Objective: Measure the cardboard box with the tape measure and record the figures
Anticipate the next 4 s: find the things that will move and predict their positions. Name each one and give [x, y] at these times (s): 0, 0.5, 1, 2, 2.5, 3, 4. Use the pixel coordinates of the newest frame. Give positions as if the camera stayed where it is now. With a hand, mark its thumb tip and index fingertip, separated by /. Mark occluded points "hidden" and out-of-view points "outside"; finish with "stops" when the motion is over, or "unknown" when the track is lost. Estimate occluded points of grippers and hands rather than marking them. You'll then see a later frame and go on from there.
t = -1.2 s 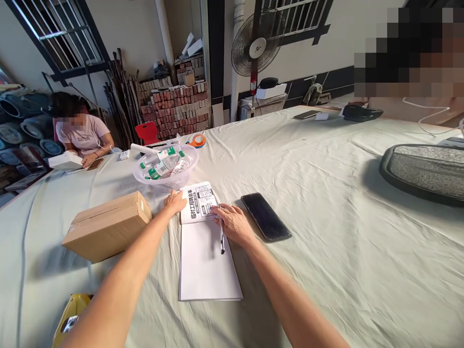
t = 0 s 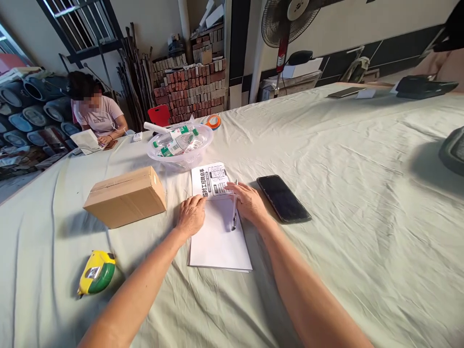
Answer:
pen: [235, 210] [239, 207] [247, 204] [257, 242] stops
left hand: [202, 208]/[209, 198] [197, 207]/[207, 198] [185, 236]/[191, 224] [187, 245]/[193, 240] [187, 244]/[193, 240] [185, 245]/[191, 243] [190, 251]/[197, 250]
right hand: [231, 195]/[225, 188] [232, 194]/[232, 194] [238, 196]/[242, 198] [239, 218]/[243, 224] stops

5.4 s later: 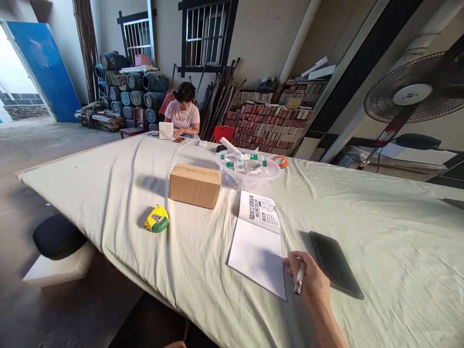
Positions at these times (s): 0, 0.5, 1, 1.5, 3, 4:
brown cardboard box: [195, 186] [195, 186] [199, 198] [203, 213] [213, 229] [210, 228]
pen: [300, 276] [299, 276] [311, 282] [298, 278] [295, 249] [264, 285]
left hand: outside/[214, 340] [121, 255]/[127, 243] unknown
right hand: [287, 253]/[289, 257] [288, 253]/[289, 256] [304, 249]/[300, 251] [288, 249]/[282, 251] [268, 241]/[261, 211] [260, 262]/[260, 247]

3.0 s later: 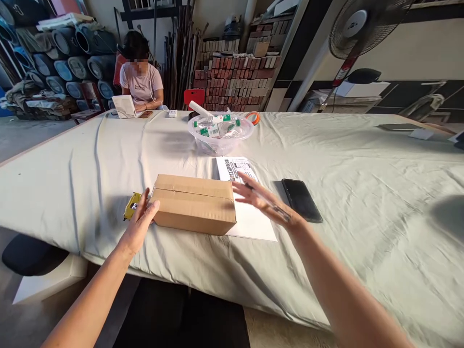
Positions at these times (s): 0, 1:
pen: [268, 202] [248, 237]
left hand: [155, 201]/[149, 189] [162, 262]/[161, 239]
right hand: [244, 202]/[236, 174] [242, 219]/[240, 206]

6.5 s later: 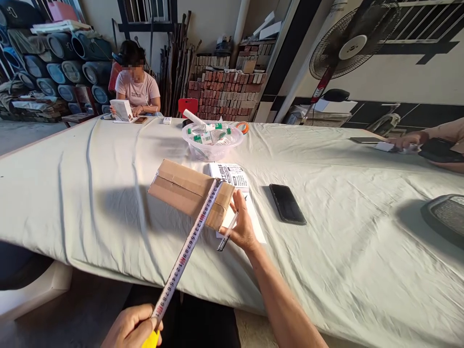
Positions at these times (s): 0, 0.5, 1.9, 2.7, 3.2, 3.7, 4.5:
brown cardboard box: [191, 194] [191, 193] [195, 191] [199, 200] [203, 206] [212, 209] [214, 196]
yellow and green tape measure: hidden [150, 344] outside [102, 302] hidden hidden [132, 259]
pen: [228, 232] [229, 231] [231, 233] [246, 229] [255, 227] [258, 225] [255, 218]
right hand: [218, 230]/[240, 191] [218, 230]/[238, 191] [223, 232]/[243, 191] [235, 218]/[240, 186] [239, 221]/[236, 188] [241, 215]/[234, 193] [242, 207]/[240, 187]

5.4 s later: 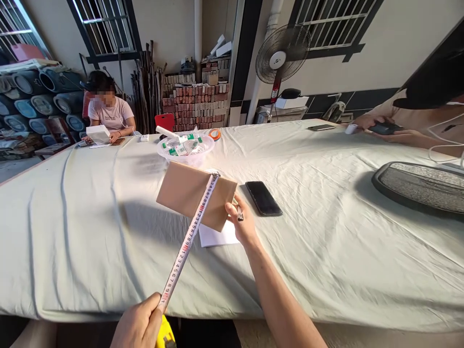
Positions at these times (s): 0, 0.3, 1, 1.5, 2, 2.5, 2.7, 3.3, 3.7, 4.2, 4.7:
brown cardboard box: [196, 196] [197, 193] [203, 196] [163, 184] [143, 192] stops
yellow and green tape measure: [165, 335] [169, 340] hidden hidden hidden [187, 217] stops
pen: [239, 212] [248, 213] hidden hidden [218, 208] [221, 187] [217, 193] stops
right hand: [227, 202]/[227, 190] [232, 201]/[223, 194] [231, 200]/[221, 198] [179, 194]/[196, 174] [203, 195]/[204, 185] [203, 187]/[200, 190] [203, 191]/[203, 197] stops

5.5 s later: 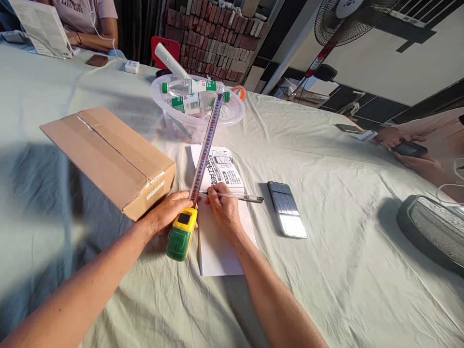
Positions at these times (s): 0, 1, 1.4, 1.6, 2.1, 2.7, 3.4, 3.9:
yellow and green tape measure: [182, 233] [181, 234] [182, 234] [181, 233] [182, 234] [181, 235] [141, 343] outside
pen: [233, 196] [236, 197] [235, 197] [235, 197] [235, 197] [247, 199] [228, 212] [201, 222]
left hand: [198, 204]/[195, 205] [196, 205]/[198, 204] [197, 205]/[196, 206] [197, 205]/[197, 205] [197, 205]/[198, 205] [197, 206]/[199, 205] [178, 271]/[180, 278] outside
right hand: [210, 189]/[212, 198] [214, 189]/[214, 199] [214, 189]/[214, 199] [213, 189]/[214, 199] [214, 190]/[214, 200] [220, 186]/[217, 197] [221, 185]/[214, 190] [184, 209]/[192, 193]

